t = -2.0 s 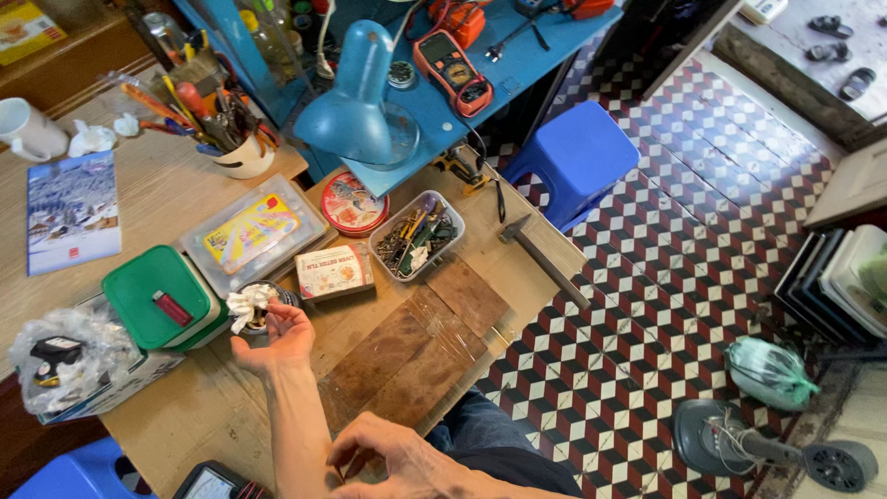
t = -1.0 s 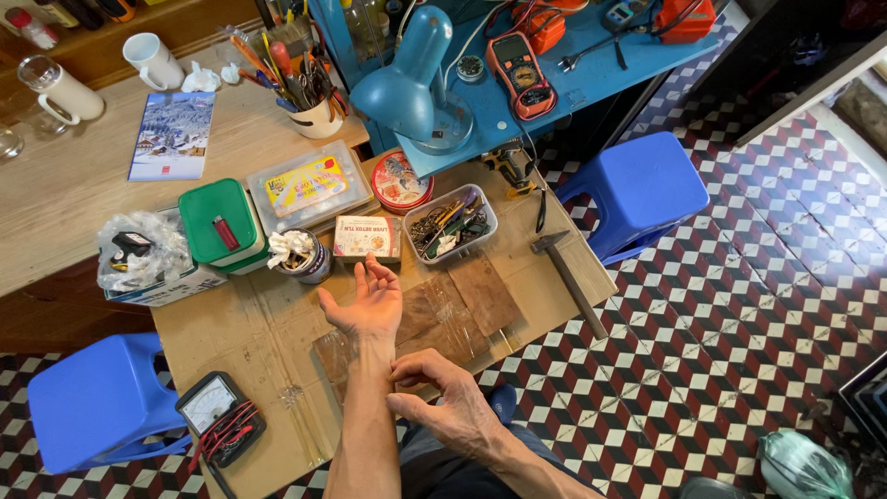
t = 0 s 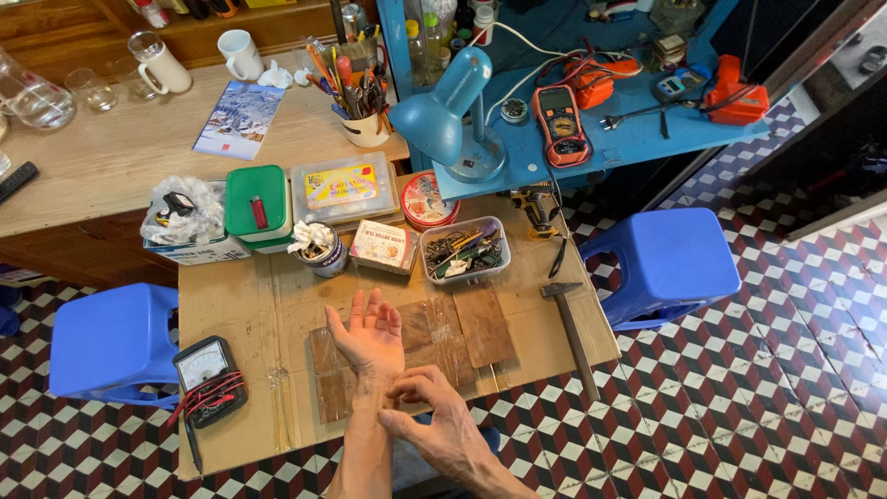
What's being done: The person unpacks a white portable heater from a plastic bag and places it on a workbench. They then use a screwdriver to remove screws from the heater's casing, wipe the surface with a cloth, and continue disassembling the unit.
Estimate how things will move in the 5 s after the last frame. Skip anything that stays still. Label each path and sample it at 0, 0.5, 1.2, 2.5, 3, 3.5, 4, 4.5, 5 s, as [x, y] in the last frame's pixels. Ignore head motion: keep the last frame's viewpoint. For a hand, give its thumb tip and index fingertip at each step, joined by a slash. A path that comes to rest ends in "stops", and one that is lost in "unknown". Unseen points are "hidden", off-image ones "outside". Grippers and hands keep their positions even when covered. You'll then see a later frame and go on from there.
small dark bottle with black cap: hidden hidden hidden [495, 60] [521, 215] [513, 268] [411, 276] [360, 262] [448, 165]
left hand: [327, 307]/[361, 292] [332, 274]/[362, 267] [401, 286]/[404, 312] [464, 276]/[460, 281] [494, 248]/[520, 258] [473, 300]/[493, 299] [415, 313]/[427, 292] [387, 304]/[403, 287] [436, 227]/[457, 226]
right hand: [386, 418]/[391, 401] [357, 387]/[361, 376] [516, 228]/[527, 206] [501, 97]/[518, 76] [529, 270]/[519, 229] [513, 315]/[503, 274] [414, 312]/[438, 284] [377, 298]/[400, 274] [458, 222]/[478, 205]

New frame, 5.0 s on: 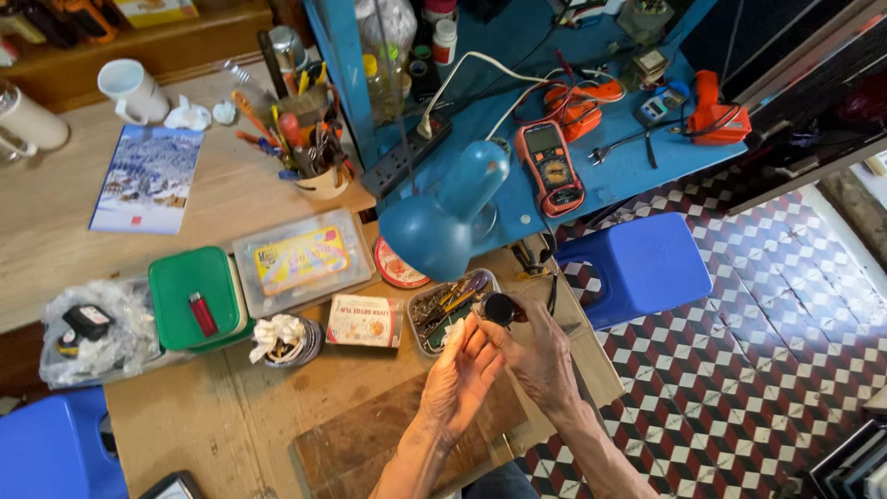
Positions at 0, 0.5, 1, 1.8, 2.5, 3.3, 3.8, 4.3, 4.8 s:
small dark bottle with black cap: [499, 310] [509, 192] [495, 176] [462, 142] [432, 111] stops
left hand: [457, 327]/[478, 318] [490, 299]/[493, 299] [457, 356]/[461, 347] [348, 420]/[390, 381] [466, 448]/[471, 439] outside outside outside outside
right hand: [490, 330]/[507, 301] [523, 180]/[542, 164] [507, 182]/[535, 149] [366, 439]/[355, 403] [571, 496]/[543, 482] outside outside outside outside

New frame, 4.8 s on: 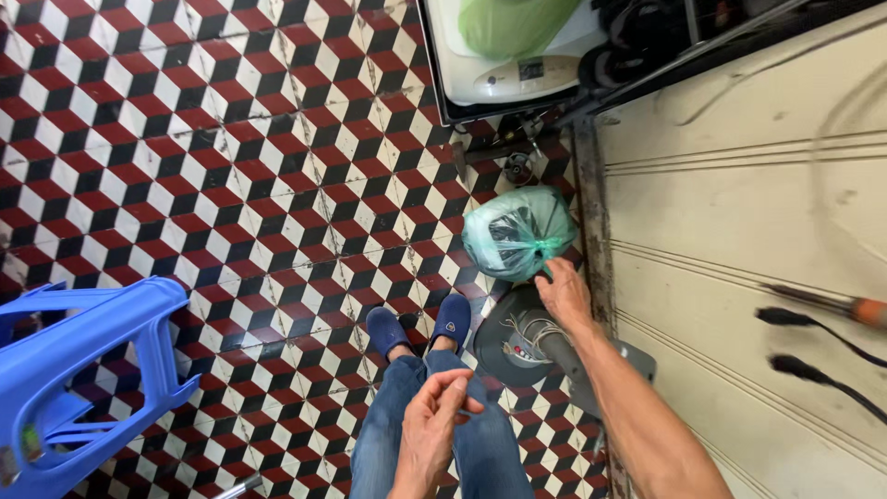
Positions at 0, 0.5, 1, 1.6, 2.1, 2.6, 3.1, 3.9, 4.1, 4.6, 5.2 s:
translucent mint-green plastic bag: [518, 234] [544, 259] [431, 309] [349, 440] outside outside outside outside outside outside outside
white portable heater with black grille: [513, 236] [532, 248] [402, 319] outside outside outside outside stops
left hand: [458, 381]/[469, 378] [426, 360]/[436, 360] [407, 398]/[405, 384] outside outside outside outside outside outside outside outside
right hand: [538, 279]/[548, 260] [562, 260]/[567, 264] [446, 363]/[450, 352] outside outside outside outside outside outside outside outside

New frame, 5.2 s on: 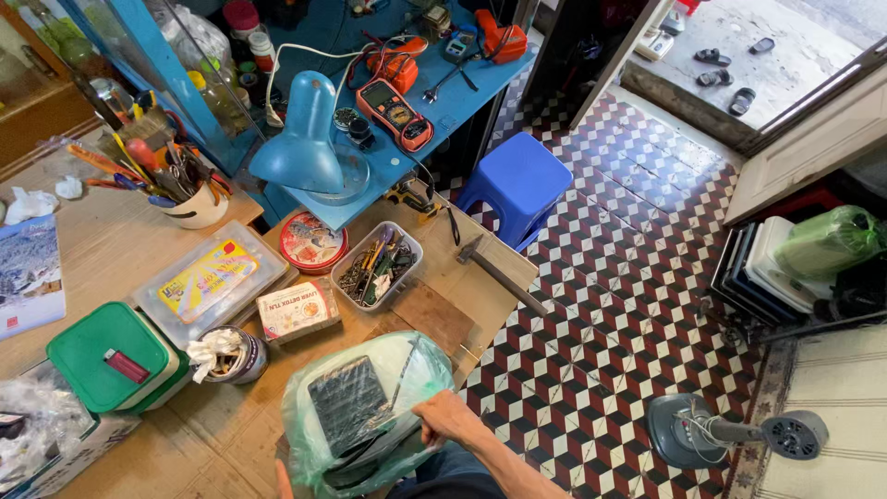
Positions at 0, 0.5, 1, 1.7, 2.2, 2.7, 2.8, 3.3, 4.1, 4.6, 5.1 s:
translucent mint-green plastic bag: [366, 410] [355, 418] [346, 429] [348, 434] [355, 441] [376, 447] [365, 452] [300, 428] [321, 441] [321, 456] [286, 485]
white portable heater with black grille: [363, 405] [363, 405] [359, 427] [358, 438] [359, 436] [355, 462] [344, 467] [323, 468] outside [396, 399] [396, 387]
left hand: [325, 457]/[290, 437] [276, 468]/[262, 456] [279, 463]/[273, 443] [295, 490]/[290, 476] outside [320, 497]/outside outside [217, 472]/[204, 460] outside/[247, 480] [264, 471]/[286, 458] outside
right hand: [419, 412]/[429, 428] [363, 384]/[362, 397] [322, 368]/[316, 371] [275, 430]/[298, 409] [296, 441]/[313, 401] [321, 465]/[313, 412] [318, 474]/[305, 413] [344, 486]/[335, 397] [337, 497]/[339, 440] [452, 325]/[439, 341] [441, 350]/[426, 349]

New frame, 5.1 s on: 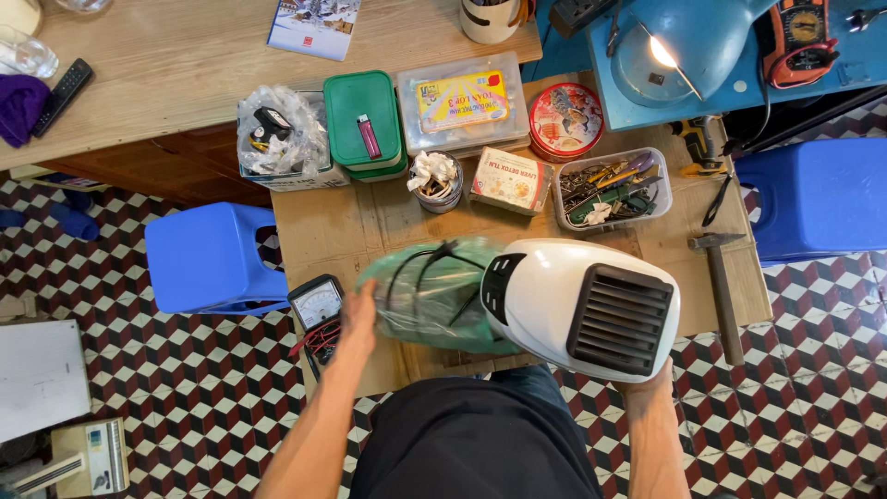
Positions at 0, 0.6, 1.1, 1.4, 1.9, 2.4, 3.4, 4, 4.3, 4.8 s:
translucent mint-green plastic bag: [427, 295] [68, 194] [50, 156] [200, 142] [388, 269] [421, 343] [635, 272] [677, 151] outside outside
white portable heater with black grille: [582, 309] [562, 302] [556, 307] stops
left hand: [372, 276]/[372, 284] outside outside outside [424, 367]/[421, 326] [419, 338]/[415, 295] [602, 299]/[586, 249] [631, 204]/[615, 165] [637, 187]/[617, 152] unknown
right hand: [645, 313]/[627, 298] [646, 300]/[626, 291] [668, 305]/[662, 297] [314, 318]/[335, 261] [425, 292]/[429, 272] [440, 329]/[427, 316] [629, 309]/[621, 284] [671, 202]/[671, 181] outside outside

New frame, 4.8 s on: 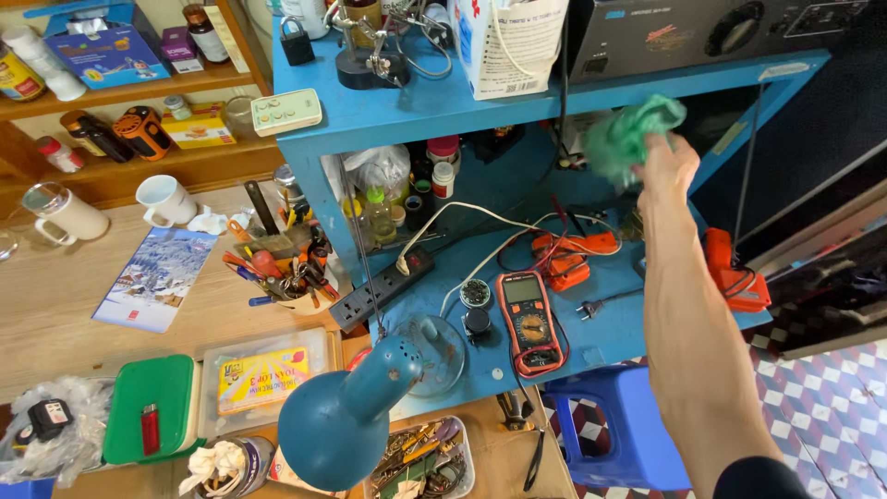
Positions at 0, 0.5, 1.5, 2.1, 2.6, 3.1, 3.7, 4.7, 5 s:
translucent mint-green plastic bag: [631, 136] [532, 164] hidden hidden hidden hidden hidden hidden hidden
right hand: [640, 140]/[642, 136] [599, 263]/[594, 249] outside outside outside outside outside outside outside

